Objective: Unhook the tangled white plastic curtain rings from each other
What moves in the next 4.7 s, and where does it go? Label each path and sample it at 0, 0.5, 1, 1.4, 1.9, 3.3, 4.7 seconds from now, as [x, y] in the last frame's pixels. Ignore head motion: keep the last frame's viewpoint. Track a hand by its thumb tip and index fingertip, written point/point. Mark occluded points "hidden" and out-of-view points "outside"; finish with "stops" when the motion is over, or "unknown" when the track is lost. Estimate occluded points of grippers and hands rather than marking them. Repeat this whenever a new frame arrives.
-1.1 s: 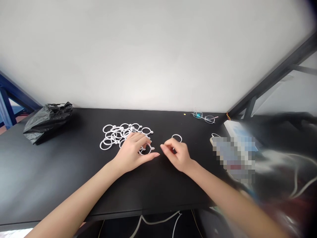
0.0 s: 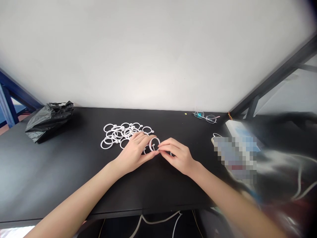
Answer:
white plastic curtain ring: [155, 144] [150, 152] [153, 155] [152, 160] [150, 152] [151, 148] hidden
white plastic curtain ring: [175, 153] [175, 153] [175, 153] [175, 153] [175, 153] [177, 157] [158, 147]
left hand: [157, 150]/[158, 140] [156, 151]/[155, 148] [162, 156]/[158, 154] [155, 154]/[157, 162] [160, 153]/[155, 151] [156, 151]/[157, 142] [161, 153]/[160, 143]
right hand: [162, 150]/[158, 152] [160, 154]/[153, 151] [162, 152]/[168, 161] [163, 160]/[167, 170] [173, 145]/[181, 156] [167, 151]/[171, 146] [162, 146]/[162, 144]

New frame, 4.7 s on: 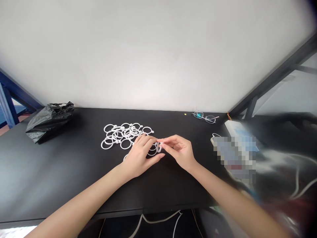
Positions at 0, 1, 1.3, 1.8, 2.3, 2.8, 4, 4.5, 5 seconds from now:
white plastic curtain ring: [158, 147] [154, 147] [151, 152] [150, 156] [150, 152] [152, 151] hidden hidden hidden
pile of white curtain rings: [127, 136] [127, 136] [127, 136] [127, 136] [127, 136] [130, 138] [148, 137] [154, 137] [156, 133]
left hand: [162, 153]/[160, 143] [156, 149]/[160, 141] [157, 147]/[157, 151] [155, 148]/[155, 157] [157, 148]/[157, 152] [142, 132]/[138, 131] [145, 130]/[147, 125] [139, 135]/[145, 128] [135, 143]/[136, 141]
right hand: [162, 146]/[162, 144] [162, 150]/[167, 157] [158, 154]/[165, 162] [159, 157]/[166, 165] [160, 154]/[162, 162] [160, 150]/[158, 150] [155, 147]/[153, 132] [162, 140]/[159, 139] [164, 134]/[163, 138]

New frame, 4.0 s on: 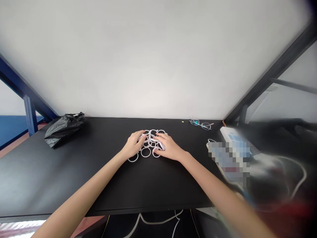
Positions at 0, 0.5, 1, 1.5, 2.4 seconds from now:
pile of white curtain rings: [148, 141] [153, 141] [155, 137] stops
small bunch of white curtain rings: hidden hidden [137, 150] [142, 146] [140, 142]
small bunch of white curtain rings: hidden hidden [162, 142] [156, 140] [142, 141]
left hand: [146, 135]/[147, 132] [141, 140]/[146, 134] [137, 147]/[138, 146] [143, 138]/[147, 137] [136, 132]/[146, 130]
right hand: [155, 151]/[153, 138] [161, 145]/[158, 144] [162, 139]/[161, 143] [156, 143]/[158, 142] [152, 156]/[154, 161]

